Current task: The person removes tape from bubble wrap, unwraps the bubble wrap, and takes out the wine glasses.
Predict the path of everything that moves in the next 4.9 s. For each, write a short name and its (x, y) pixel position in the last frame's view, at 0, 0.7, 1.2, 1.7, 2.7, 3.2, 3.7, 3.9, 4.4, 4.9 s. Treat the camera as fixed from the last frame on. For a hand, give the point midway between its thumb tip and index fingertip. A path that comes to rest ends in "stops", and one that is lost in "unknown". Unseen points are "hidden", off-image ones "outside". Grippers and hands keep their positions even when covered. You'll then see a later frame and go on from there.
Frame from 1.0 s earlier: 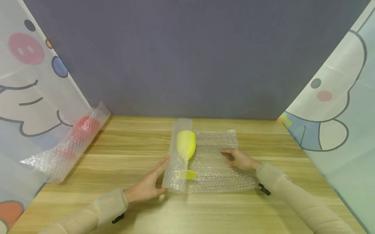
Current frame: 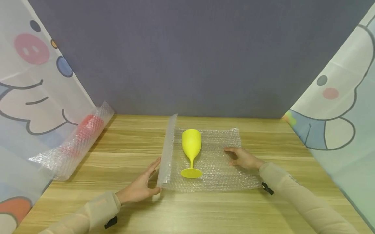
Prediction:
left hand: (158, 177) (152, 180) (147, 179) (140, 179) (139, 172) (157, 158) (158, 159) (159, 161) stops

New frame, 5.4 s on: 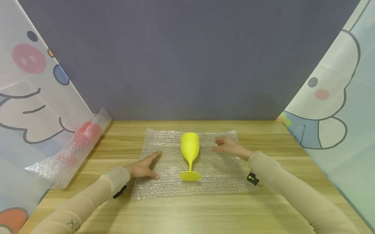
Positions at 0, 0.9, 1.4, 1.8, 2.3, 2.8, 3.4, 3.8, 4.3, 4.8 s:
yellow wine glass: (190, 152) (190, 152) (190, 152) (189, 152) (190, 152) (190, 151) (197, 146) (200, 140) (212, 137) (226, 129)
right hand: (213, 145) (189, 144) (187, 144) (185, 146) (185, 146) (186, 145) (192, 139) (195, 133) (207, 128) (227, 119)

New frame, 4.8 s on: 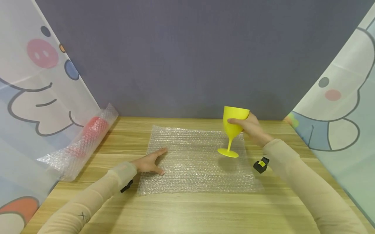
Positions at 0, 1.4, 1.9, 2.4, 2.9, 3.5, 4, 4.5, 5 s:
yellow wine glass: (233, 127) (268, 120) (275, 120) (283, 120) (293, 122) (299, 124) (297, 123) stops
right hand: (234, 117) (273, 109) (280, 110) (291, 111) (302, 114) (308, 116) (306, 116) (307, 119) (305, 119)

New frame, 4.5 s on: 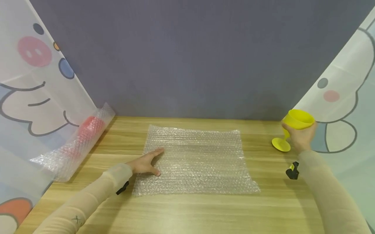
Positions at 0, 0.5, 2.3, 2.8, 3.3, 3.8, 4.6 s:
clear bubble wrap sheet: (195, 161) (195, 161) (195, 161) (195, 160) (196, 158) (197, 148) (199, 142)
right hand: (302, 121) (300, 121) (276, 154) (231, 175) (228, 180) (228, 166) (227, 158)

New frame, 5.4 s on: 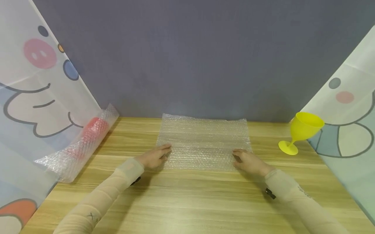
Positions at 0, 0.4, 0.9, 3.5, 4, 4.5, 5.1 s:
red wine glass in bubble wrap: (84, 143) (84, 143) (84, 143) hidden hidden (110, 140) (147, 145)
left hand: (167, 156) (156, 156) (111, 137) unknown
right hand: (235, 160) (235, 161) (236, 159) (238, 164) (236, 163) (234, 161) (222, 161)

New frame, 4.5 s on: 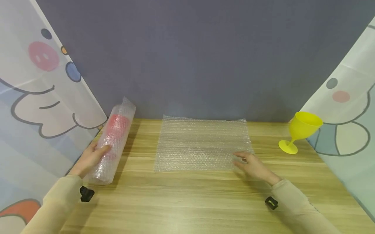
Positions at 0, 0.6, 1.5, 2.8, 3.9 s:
red wine glass in bubble wrap: (113, 141) (150, 145) (187, 158) (210, 166) (210, 167)
left hand: (101, 145) (137, 150) (180, 161) (207, 171) (199, 162)
right hand: (235, 160) (224, 160) (194, 169) (217, 174) (222, 173)

